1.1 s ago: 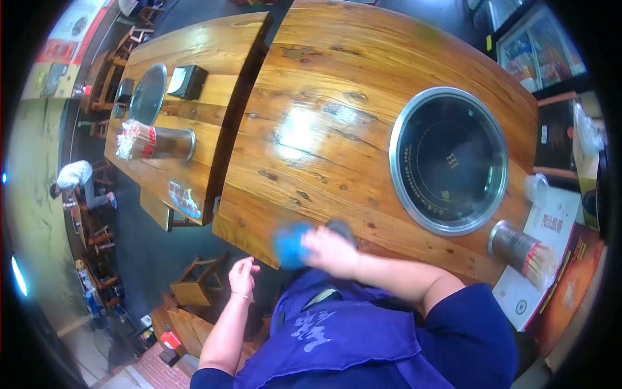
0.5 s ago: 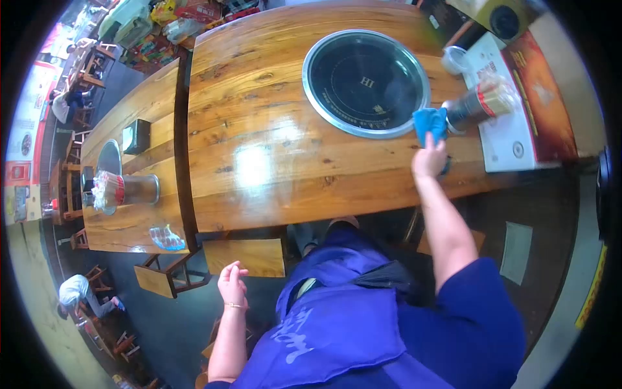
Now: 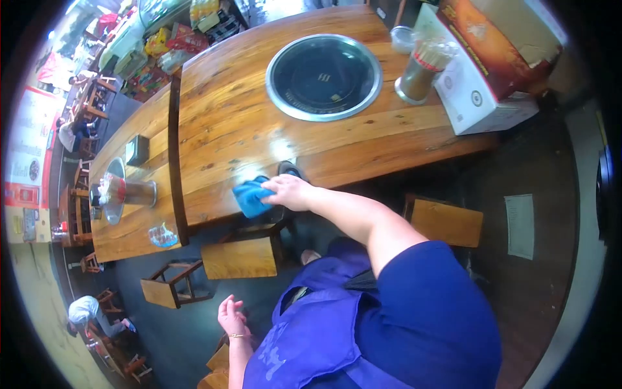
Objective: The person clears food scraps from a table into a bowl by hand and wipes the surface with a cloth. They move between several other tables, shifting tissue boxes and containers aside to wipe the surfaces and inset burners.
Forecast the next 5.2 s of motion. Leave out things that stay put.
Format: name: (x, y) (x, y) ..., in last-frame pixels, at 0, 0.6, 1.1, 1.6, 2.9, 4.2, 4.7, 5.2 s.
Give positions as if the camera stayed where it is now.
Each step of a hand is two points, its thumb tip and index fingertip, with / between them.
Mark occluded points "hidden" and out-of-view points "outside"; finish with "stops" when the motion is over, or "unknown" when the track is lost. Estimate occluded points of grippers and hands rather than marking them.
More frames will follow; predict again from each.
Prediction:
blue cleaning cloth: (254, 196) (480, 193) (307, 232) (150, 267) hidden (77, 214) (80, 177) (91, 150)
left hand: (228, 300)/(231, 297) (290, 294)/(286, 289) (256, 367)/(252, 365) outside unknown
right hand: (278, 200)/(266, 198) (471, 176)/(473, 173) (324, 225)/(311, 222) (162, 263)/(147, 261) unknown

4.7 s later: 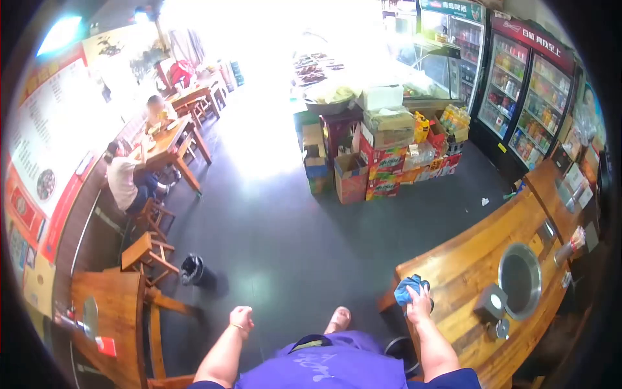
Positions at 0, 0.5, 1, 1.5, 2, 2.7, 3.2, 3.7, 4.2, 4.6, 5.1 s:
blue cleaning cloth: (410, 289) (390, 236) (329, 172) (275, 111) (291, 96) (258, 81) (244, 75) (234, 76) (203, 82) (187, 90) (205, 80)
left hand: (250, 311)/(249, 310) (256, 267)/(257, 264) (251, 176)/(250, 178) (245, 146)/(244, 145) (226, 148)/(225, 150) (219, 96)/(218, 99) (213, 106)/(212, 110) (207, 89)/(206, 90) (213, 96)/(214, 97) (203, 87)/(203, 87) (204, 80)/(203, 80)
right hand: (410, 304)/(408, 289) (391, 236)/(395, 229) (330, 171)/(338, 167) (279, 111)/(281, 108) (290, 99)/(294, 95) (261, 92)/(265, 93) (245, 75)/(246, 75) (234, 74)/(235, 75) (205, 82)/(204, 81) (189, 90)/(187, 90) (207, 79)/(206, 79)

